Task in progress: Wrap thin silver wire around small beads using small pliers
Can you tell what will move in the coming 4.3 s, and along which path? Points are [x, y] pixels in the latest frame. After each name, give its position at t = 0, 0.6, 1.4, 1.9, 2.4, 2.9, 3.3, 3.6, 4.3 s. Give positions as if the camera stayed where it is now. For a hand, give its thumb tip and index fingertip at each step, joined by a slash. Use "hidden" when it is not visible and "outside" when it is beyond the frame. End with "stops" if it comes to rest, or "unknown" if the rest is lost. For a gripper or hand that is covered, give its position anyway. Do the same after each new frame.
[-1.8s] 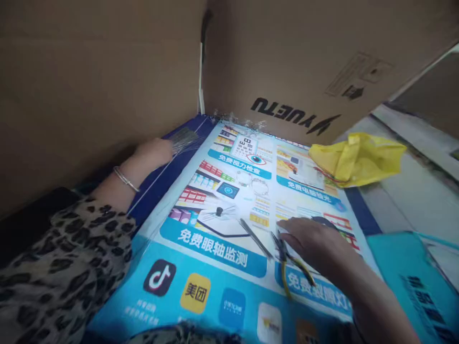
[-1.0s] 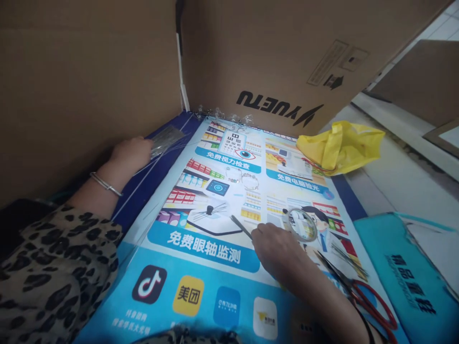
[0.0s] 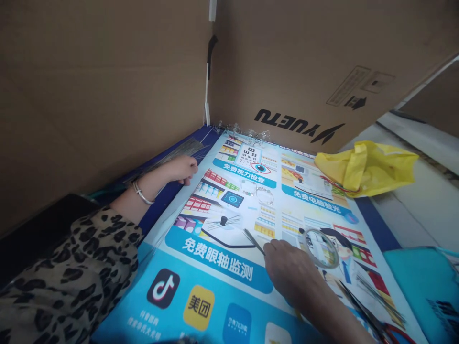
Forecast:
thin silver wire strand: [199, 164] [198, 166] [197, 165] [196, 164] [196, 167] [195, 168] [201, 159] [246, 190] [281, 218]
left hand: [198, 171]/[195, 175] [195, 174]/[192, 176] [195, 173]/[192, 175] [194, 171]/[192, 173] [194, 173]/[190, 174] [191, 175]/[189, 178] [197, 168]/[196, 170] [232, 193]/[225, 194] [260, 227]/[249, 228]
right hand: [274, 253]/[270, 260] [274, 253]/[271, 261] [274, 251]/[274, 259] [277, 249]/[275, 257] [278, 251]/[277, 259] [273, 253]/[273, 261] [273, 245]/[274, 251] [299, 224]/[299, 204] [316, 222]/[304, 208]

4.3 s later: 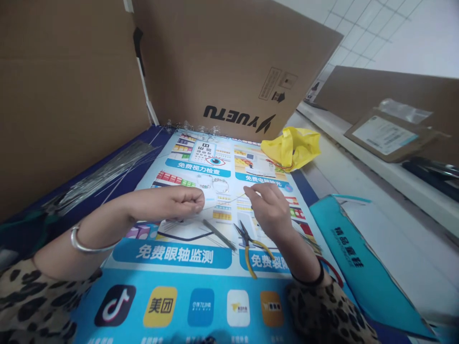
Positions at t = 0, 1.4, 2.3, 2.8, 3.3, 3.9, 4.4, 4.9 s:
thin silver wire strand: [224, 201] [215, 207] [213, 210] [214, 210] [215, 213] [217, 217] [217, 205] [217, 206]
left hand: [203, 213]/[195, 216] [216, 203]/[215, 202] [217, 205]/[215, 206] [217, 205]/[215, 209] [218, 209]/[216, 212] [216, 215]/[217, 219] [216, 204]/[213, 212] [219, 208]/[215, 220]
right hand: [253, 197]/[244, 188] [218, 214]/[217, 214] [214, 218]/[214, 219] [213, 219]/[213, 220] [213, 220]/[212, 221] [211, 226]/[215, 230] [225, 211]/[220, 203] [227, 209]/[221, 203]

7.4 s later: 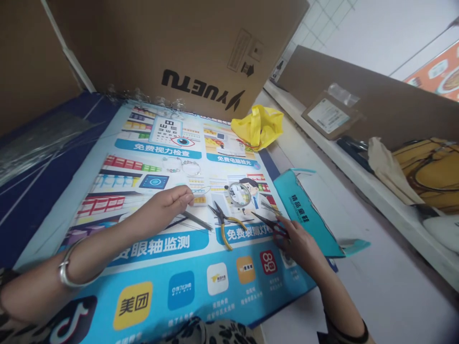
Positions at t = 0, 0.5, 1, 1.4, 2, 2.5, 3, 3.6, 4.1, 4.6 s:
red-handled scissors: [276, 227] [238, 238] [232, 235] [230, 232] [249, 221] [254, 233] stops
thin silver wire strand: [201, 195] [207, 197] [207, 198] [210, 209] [194, 185] [206, 206] [212, 230] [207, 215] [202, 205] [148, 151]
left hand: [193, 196]/[189, 208] [197, 203]/[193, 211] [194, 206]/[192, 209] [189, 215]/[193, 221] [188, 185]/[190, 199] [200, 207]/[196, 220] [200, 235]/[195, 247] [204, 220]/[204, 216] [197, 209]/[196, 210] [139, 152]/[144, 158]
right hand: [281, 234]/[276, 217] [244, 242]/[227, 251] [239, 229]/[220, 241] [239, 216]/[220, 235] [246, 229]/[247, 221] [249, 231]/[237, 220] [224, 240]/[217, 239] [284, 215]/[280, 212] [285, 215]/[280, 208] [217, 204]/[218, 210]

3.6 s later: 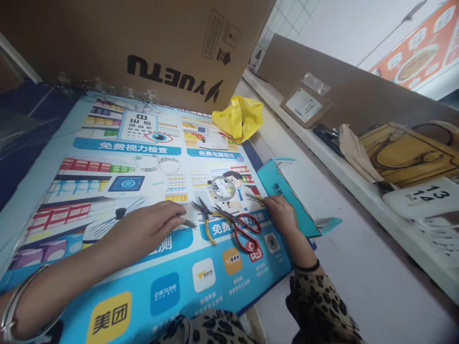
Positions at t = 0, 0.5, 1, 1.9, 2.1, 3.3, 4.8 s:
thin silver wire strand: [189, 213] [181, 203] [107, 150] [139, 187] [138, 192] [156, 189] [173, 209]
left hand: [184, 219]/[185, 215] [175, 208]/[176, 210] [93, 152]/[105, 159] [126, 200]/[122, 207] [123, 209]/[124, 212] [150, 200]/[155, 202] [167, 213]/[172, 212]
right hand: [268, 204]/[264, 202] [268, 204]/[263, 198] [200, 201]/[201, 207] [178, 220]/[184, 223] [180, 221]/[184, 225] [179, 218]/[182, 224] [262, 207]/[258, 207]

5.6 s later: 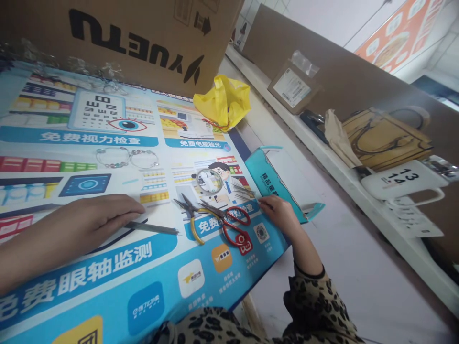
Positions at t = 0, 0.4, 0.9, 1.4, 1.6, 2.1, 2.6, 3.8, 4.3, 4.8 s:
thin silver wire strand: [147, 210] [147, 209] [146, 208] [146, 207] [146, 208] [145, 208] [145, 202] [143, 192] [141, 194] [137, 192]
left hand: [138, 216]/[146, 214] [138, 216]/[146, 214] [137, 213]/[144, 214] [137, 214]/[145, 212] [136, 212]/[144, 211] [135, 211]/[144, 211] [131, 208]/[142, 207] [129, 206]/[131, 206] [128, 207]/[131, 206] [116, 201]/[126, 203]
right hand: [261, 204]/[256, 201] [252, 202]/[247, 201] [253, 204]/[251, 205] [246, 179]/[246, 178] [246, 178]/[247, 180] [252, 203]/[250, 205] [252, 182]/[253, 183] [155, 200]/[151, 203] [153, 198]/[148, 201] [148, 191]/[140, 193]

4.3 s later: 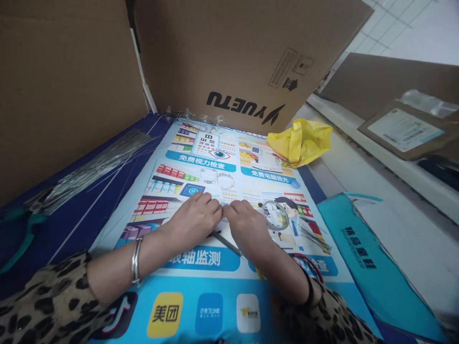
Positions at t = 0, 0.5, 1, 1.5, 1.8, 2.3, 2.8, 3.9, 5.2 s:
left hand: [214, 215]/[215, 215] [208, 207]/[211, 211] [222, 208]/[218, 208] [223, 208]/[217, 208] [223, 207]/[217, 207] [222, 204]/[217, 206] [219, 197]/[216, 202] [218, 222]/[217, 223] unknown
right hand: [230, 214]/[225, 214] [228, 207]/[222, 206] [230, 202]/[227, 201] [226, 209]/[225, 208] [227, 207]/[227, 205] [228, 205]/[228, 205] [228, 205]/[228, 205] [317, 202]/[312, 205] [304, 199]/[303, 204]

